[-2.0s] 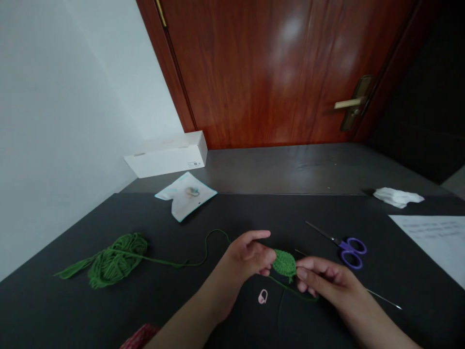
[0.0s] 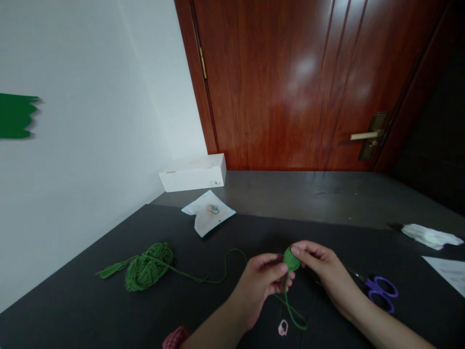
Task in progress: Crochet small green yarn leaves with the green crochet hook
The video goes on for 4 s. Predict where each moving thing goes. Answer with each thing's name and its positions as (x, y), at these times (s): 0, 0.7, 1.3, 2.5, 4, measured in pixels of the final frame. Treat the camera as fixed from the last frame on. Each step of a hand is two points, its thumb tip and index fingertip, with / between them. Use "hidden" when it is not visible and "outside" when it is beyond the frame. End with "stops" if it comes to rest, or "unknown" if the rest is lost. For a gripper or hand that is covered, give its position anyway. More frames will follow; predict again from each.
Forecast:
green crocheted leaf with wire stem: (292, 258) (291, 251) (293, 280) (288, 269) (288, 281)
left hand: (289, 265)/(291, 262) (293, 272)/(301, 278) (299, 275)/(298, 269) (285, 263)/(285, 265) (296, 297)/(307, 273)
right hand: (292, 247)/(289, 259) (299, 252)/(295, 264) (295, 286)/(297, 292) (300, 286)/(292, 282) (301, 284)/(300, 293)

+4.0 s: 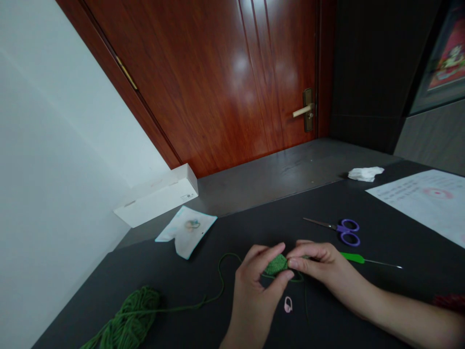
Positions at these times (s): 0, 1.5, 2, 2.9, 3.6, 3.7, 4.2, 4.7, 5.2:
green crocheted leaf with wire stem: (276, 265) (271, 258) (266, 258) (262, 259) (282, 274) (284, 278) (262, 255) (264, 258) (278, 265)
left hand: (288, 275)/(289, 249) (283, 261)/(277, 243) (280, 260)/(274, 245) (276, 259)/(276, 253) (299, 281)/(297, 273) (303, 287)/(299, 277) (273, 257)/(271, 252) (277, 258)/(275, 260) (293, 269)/(288, 273)
right hand: (287, 262)/(288, 271) (288, 261)/(283, 257) (285, 261)/(285, 270) (308, 286)/(294, 281) (299, 263)/(300, 267) (297, 260)/(300, 266) (287, 250)/(279, 263) (296, 282)/(284, 278) (291, 244)/(293, 250)

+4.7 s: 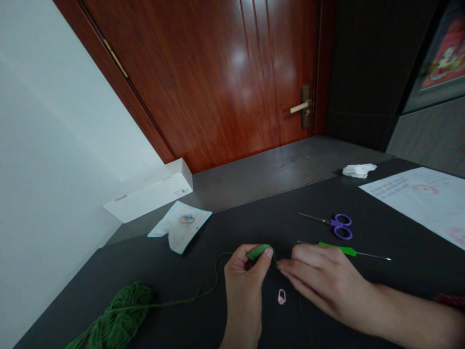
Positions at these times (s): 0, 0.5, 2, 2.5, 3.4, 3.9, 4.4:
green crocheted leaf with wire stem: (259, 252) (273, 258) (161, 229) (164, 229) (191, 227) (173, 216) (177, 219)
left hand: (271, 252)/(270, 254) (287, 262)/(282, 266) (188, 232)/(179, 230) (192, 231)/(183, 232) (209, 233)/(200, 231) (190, 213)/(180, 221) (197, 218)/(186, 222)
right hand: (290, 275)/(278, 271) (286, 237)/(288, 244) (257, 174)/(248, 163) (244, 246)/(194, 239) (234, 233)/(229, 248) (249, 210)/(241, 215) (232, 203)/(240, 235)

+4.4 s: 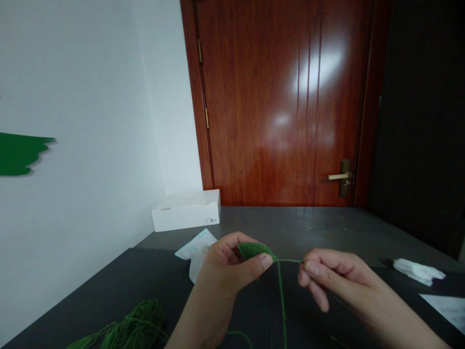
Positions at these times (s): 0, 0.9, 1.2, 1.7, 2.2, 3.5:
green crocheted leaf with wire stem: (256, 251) (266, 258) (280, 267) (274, 264) (258, 261) (259, 256)
left hand: (275, 256)/(264, 256) (278, 255)/(276, 255) (294, 274)/(288, 272) (299, 269)/(283, 271) (282, 260)/(276, 261) (272, 254)/(269, 253)
right hand: (300, 255)/(300, 285) (300, 296)/(285, 281) (314, 267)/(308, 265) (291, 280)/(295, 290) (290, 272)/(281, 270) (320, 294)/(298, 280)

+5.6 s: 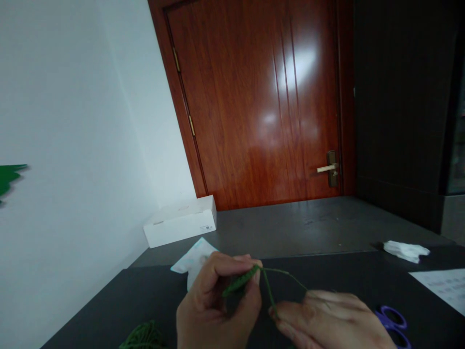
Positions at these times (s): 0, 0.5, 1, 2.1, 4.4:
green crocheted leaf with wire stem: (240, 281) (249, 289) (257, 295) (252, 295) (254, 310)

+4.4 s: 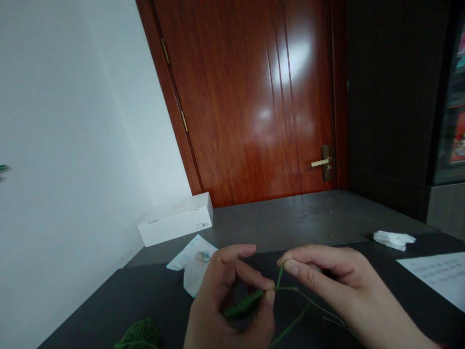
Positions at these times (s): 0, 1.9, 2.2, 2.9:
green crocheted leaf with wire stem: (244, 305) (244, 309) (239, 299) (236, 289)
right hand: (286, 266)/(276, 275) (297, 276)/(279, 276) (278, 270)/(274, 288) (277, 273)/(262, 282)

